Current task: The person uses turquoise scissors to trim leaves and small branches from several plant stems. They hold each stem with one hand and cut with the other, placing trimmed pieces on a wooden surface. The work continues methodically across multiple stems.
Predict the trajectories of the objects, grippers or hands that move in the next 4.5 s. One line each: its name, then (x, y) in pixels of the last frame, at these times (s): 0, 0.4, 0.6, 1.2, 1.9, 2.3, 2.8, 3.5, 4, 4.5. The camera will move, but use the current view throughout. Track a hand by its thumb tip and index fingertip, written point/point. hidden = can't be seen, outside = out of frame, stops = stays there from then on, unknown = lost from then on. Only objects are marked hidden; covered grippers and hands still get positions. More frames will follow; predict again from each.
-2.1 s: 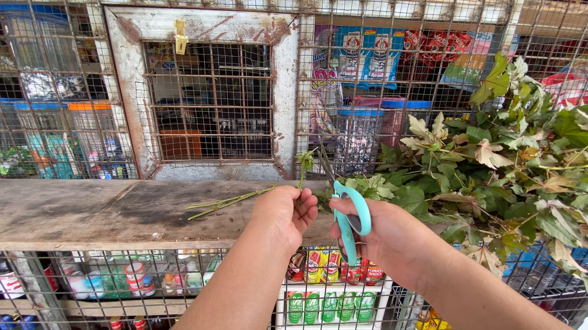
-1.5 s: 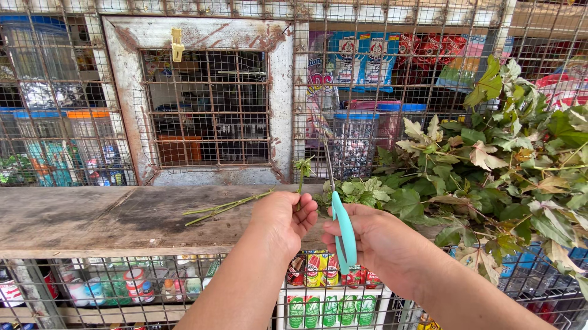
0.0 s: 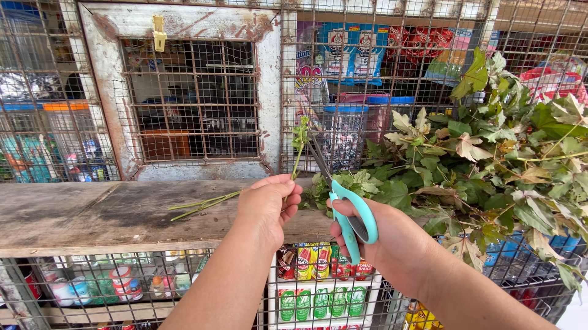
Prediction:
turquoise scissors: (342, 200) (347, 202) (347, 202) (355, 191) (343, 193) (348, 193) (405, 175) (519, 181) (530, 182) (553, 171)
thin green stem with budded tip: (297, 163) (300, 163) (297, 156) (320, 164) (253, 175) (325, 165) stops
long leafy branch: (478, 149) (478, 149) (478, 149) (478, 149) (478, 149) (478, 149) (478, 149) (478, 149) (470, 147) (485, 113)
left hand: (290, 183)/(291, 177) (284, 176)/(289, 174) (281, 169)/(287, 168) (299, 183)/(306, 183) (239, 187)/(236, 180) (261, 182)/(252, 170) (366, 165)/(360, 156) (401, 163)/(405, 153) (405, 155)/(415, 153) (416, 115)/(404, 126)
right hand: (339, 195)/(333, 212) (344, 197)/(341, 219) (345, 200)/(343, 222) (355, 188)/(345, 204) (342, 192)/(341, 208) (346, 191)/(344, 205) (408, 170)/(397, 182) (523, 175)/(513, 189) (531, 178)/(518, 192) (560, 163)/(547, 176)

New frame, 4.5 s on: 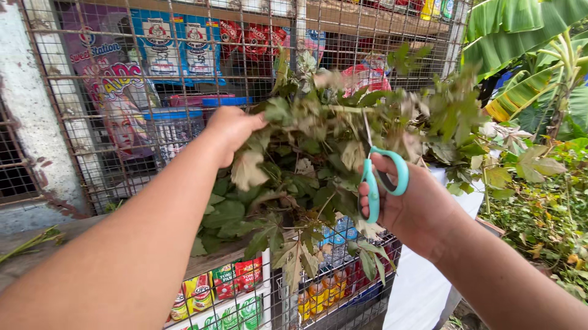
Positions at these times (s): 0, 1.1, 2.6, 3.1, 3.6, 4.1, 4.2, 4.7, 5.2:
turquoise scissors: (374, 163) (362, 153) (281, 157) (202, 227) (202, 245) (197, 245) (194, 246) (182, 261) (181, 274)
long leafy branch: (317, 112) (294, 117) outside outside outside (8, 72) (36, 71) (17, 70) (10, 77)
left hand: (264, 117)/(257, 129) (220, 134)/(210, 142) outside (71, 168)/(61, 147) (109, 153)/(98, 153) (124, 174)/(120, 177) (126, 188)/(125, 181) (124, 192)/(123, 193) (136, 193)/(138, 195)
right hand: (377, 155)/(371, 170) (358, 141)/(358, 148) (288, 150)/(275, 164) (204, 223)/(207, 241) (208, 251)/(207, 277) (199, 244)/(197, 268) (195, 245)/(193, 268) (185, 263)/(185, 290) (178, 277)/(171, 295)

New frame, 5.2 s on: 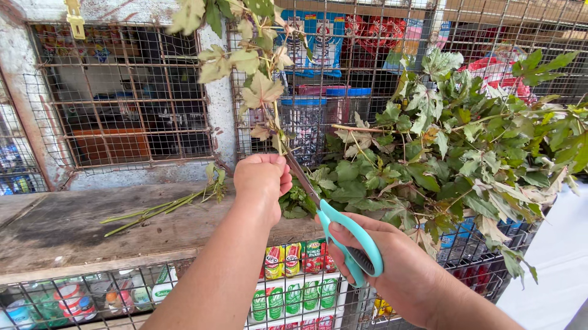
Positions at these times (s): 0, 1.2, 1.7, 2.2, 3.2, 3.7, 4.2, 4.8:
turquoise scissors: (333, 218) (325, 235) (340, 222) (331, 222) (339, 215) (340, 213) (339, 231) (349, 220)
long leafy branch: (261, 69) (319, 103) (241, 85) (255, 91) (255, 92) (259, 90) (258, 95) (277, 93)
left hand: (283, 159)/(284, 161) (268, 163)/(270, 170) (264, 163)/(269, 170) (274, 173)/(276, 172) (271, 171)/(272, 168) (274, 172)/(274, 170) (278, 172)/(279, 172) (292, 165)/(290, 168)
right hand: (333, 218)/(322, 232) (327, 232)/(317, 245) (342, 223)/(327, 230) (333, 222)/(328, 247) (343, 234)/(341, 209) (347, 231)/(341, 204) (337, 235)/(332, 237) (351, 217)/(343, 233)

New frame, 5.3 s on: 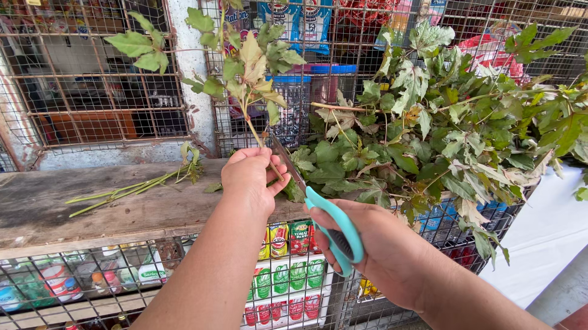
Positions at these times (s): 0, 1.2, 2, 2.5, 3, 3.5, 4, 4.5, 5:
turquoise scissors: (318, 204) (317, 202) (314, 216) (315, 213) (320, 208) (314, 193) (321, 194) (295, 211) (309, 203)
long leafy branch: (243, 72) (249, 66) (245, 73) (245, 69) (245, 70) (254, 78) (254, 74) (218, 64) (260, 71)
left hand: (268, 149)/(267, 152) (258, 155)/(259, 157) (253, 150)/(257, 151) (258, 150)/(261, 151) (261, 150)/(261, 150) (258, 161)/(254, 159) (239, 116)/(250, 114) (223, 141)/(221, 139) (256, 143)/(255, 143)
right hand: (321, 202)/(317, 224) (312, 204)/(307, 213) (309, 218)/(303, 231) (312, 216)/(305, 224) (317, 210)/(309, 219) (302, 194)/(304, 198) (314, 198)/(309, 205) (290, 221)/(294, 218) (301, 212)/(304, 211)

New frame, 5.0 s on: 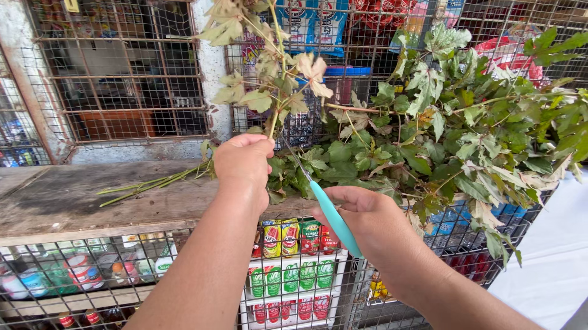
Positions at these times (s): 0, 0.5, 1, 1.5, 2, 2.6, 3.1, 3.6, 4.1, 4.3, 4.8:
turquoise scissors: (322, 198) (324, 196) (323, 196) (323, 208) (322, 196) (326, 203) (321, 197) (312, 198) (309, 189) (310, 186) (302, 191)
long leafy branch: (277, 73) (276, 76) (272, 73) (243, 73) (241, 79) (240, 79) (242, 79) (238, 89) (244, 90) (242, 86) (226, 85)
left hand: (272, 141)/(270, 141) (272, 145)/(272, 143) (269, 146)/(269, 143) (261, 142)/(269, 144) (251, 144)/(263, 143) (250, 146)/(261, 143) (253, 148)/(263, 147) (246, 153)/(254, 152) (260, 153)/(259, 149) (259, 151)/(255, 148) (245, 167)/(242, 164)
right hand: (314, 207)/(316, 206) (320, 198)/(314, 206) (316, 196)/(314, 211) (320, 210)/(323, 240) (322, 193)/(312, 209) (326, 204)/(324, 226) (322, 198)/(322, 217) (306, 199)/(304, 211) (297, 196)/(303, 193) (299, 191)/(300, 195) (296, 191)/(293, 206)

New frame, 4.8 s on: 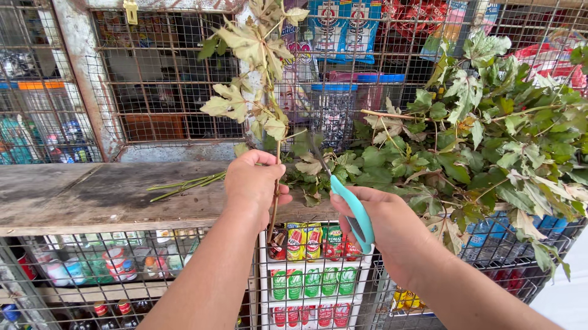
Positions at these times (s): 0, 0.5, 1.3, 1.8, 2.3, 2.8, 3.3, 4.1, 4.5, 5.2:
turquoise scissors: (340, 192) (325, 205) (321, 196) (328, 198) (326, 194) (323, 194) (331, 189) (322, 192) (326, 190) (322, 182)
long leafy branch: (268, 92) (264, 88) (260, 93) (268, 95) (262, 97) (256, 102) (264, 99) (270, 100) stops
left hand: (282, 168)/(279, 166) (280, 166)/(274, 165) (281, 162)/(272, 160) (288, 166)/(279, 163) (282, 167)/(273, 166) (283, 162)/(278, 164) (284, 162)/(283, 166) (276, 164)/(280, 164) (274, 165)/(280, 165) (283, 158)/(284, 153)
right hand: (335, 192)/(330, 207) (316, 213)/(323, 212) (315, 204)/(319, 201) (317, 202)/(320, 201) (325, 190)/(328, 216) (319, 188)/(319, 212) (328, 182)/(328, 213) (314, 193)/(317, 200) (321, 189)/(319, 205) (317, 179)/(309, 193)

